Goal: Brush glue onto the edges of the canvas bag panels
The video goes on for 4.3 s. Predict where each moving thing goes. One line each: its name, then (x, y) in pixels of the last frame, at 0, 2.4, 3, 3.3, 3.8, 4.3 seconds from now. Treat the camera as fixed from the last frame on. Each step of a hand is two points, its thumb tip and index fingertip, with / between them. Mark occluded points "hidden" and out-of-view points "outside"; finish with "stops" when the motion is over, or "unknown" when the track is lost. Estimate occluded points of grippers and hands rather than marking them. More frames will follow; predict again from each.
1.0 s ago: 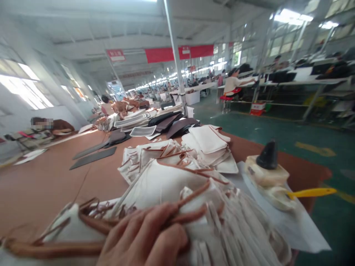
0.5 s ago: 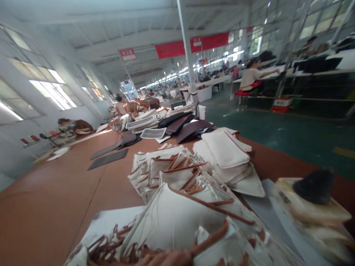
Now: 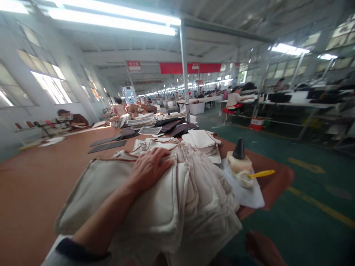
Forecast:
yellow-handled glue brush: (258, 174) (257, 178) (267, 177) (286, 180) (262, 99) (245, 106)
stack of canvas bag panels: (164, 211) (204, 186) stops
brown-trimmed canvas bag panel: (119, 196) (182, 159) (179, 160) (179, 160) (182, 158) (185, 157)
left hand: (172, 159)/(168, 155) (192, 124)/(184, 122) (186, 130)/(182, 131) (189, 128)/(186, 132) (194, 129)/(195, 130) (202, 135)/(204, 135)
right hand: (241, 219)/(242, 228) (250, 175)/(247, 175) (266, 174)/(262, 176) (284, 172)/(282, 175) (269, 85)/(263, 95) (244, 99)/(240, 108)

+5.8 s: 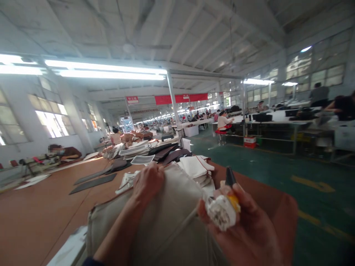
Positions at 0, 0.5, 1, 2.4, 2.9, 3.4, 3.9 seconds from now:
yellow-handled glue brush: (229, 207) (190, 201) (206, 185) (211, 184) (215, 173) (198, 177) (219, 171)
brown-trimmed canvas bag panel: (144, 211) hidden hidden (125, 205) (128, 207) (125, 207) (105, 209)
right hand: (233, 189)/(229, 191) (198, 190)/(198, 197) (209, 184)/(210, 193) (211, 184)/(213, 192) (210, 166)/(211, 170) (194, 173)/(193, 179) (215, 161)/(213, 172)

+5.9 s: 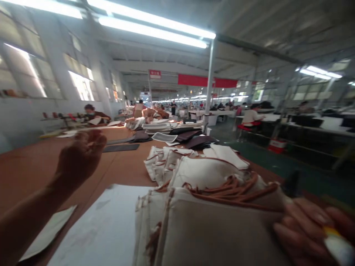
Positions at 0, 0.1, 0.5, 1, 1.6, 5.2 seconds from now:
yellow-handled glue brush: hidden (354, 253) outside outside outside (250, 147)
brown-trimmed canvas bag panel: hidden (228, 237) outside outside outside (209, 173)
left hand: (104, 137)/(101, 136) (161, 149)/(156, 149) (290, 222)/(292, 215) (316, 233)/(310, 234) outside/(352, 252) unknown

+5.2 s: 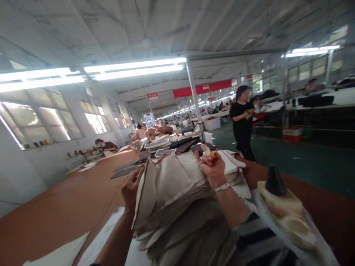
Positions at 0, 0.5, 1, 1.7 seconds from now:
yellow-handled glue brush: (210, 154) (208, 178) (210, 197) (271, 221)
brown-trimmed canvas bag panel: (172, 185) (170, 231) (161, 242) (187, 198)
right hand: (213, 152)/(214, 158) (213, 170)/(214, 178) (216, 191)/(216, 199) (271, 205)/(277, 211)

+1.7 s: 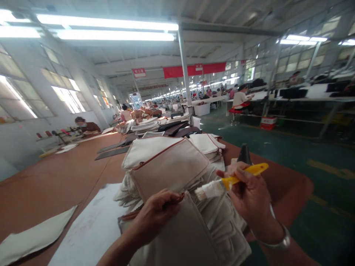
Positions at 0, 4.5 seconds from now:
brown-trimmed canvas bag panel: (175, 236) (177, 172)
left hand: (181, 205)/(182, 207) (189, 140)/(186, 145)

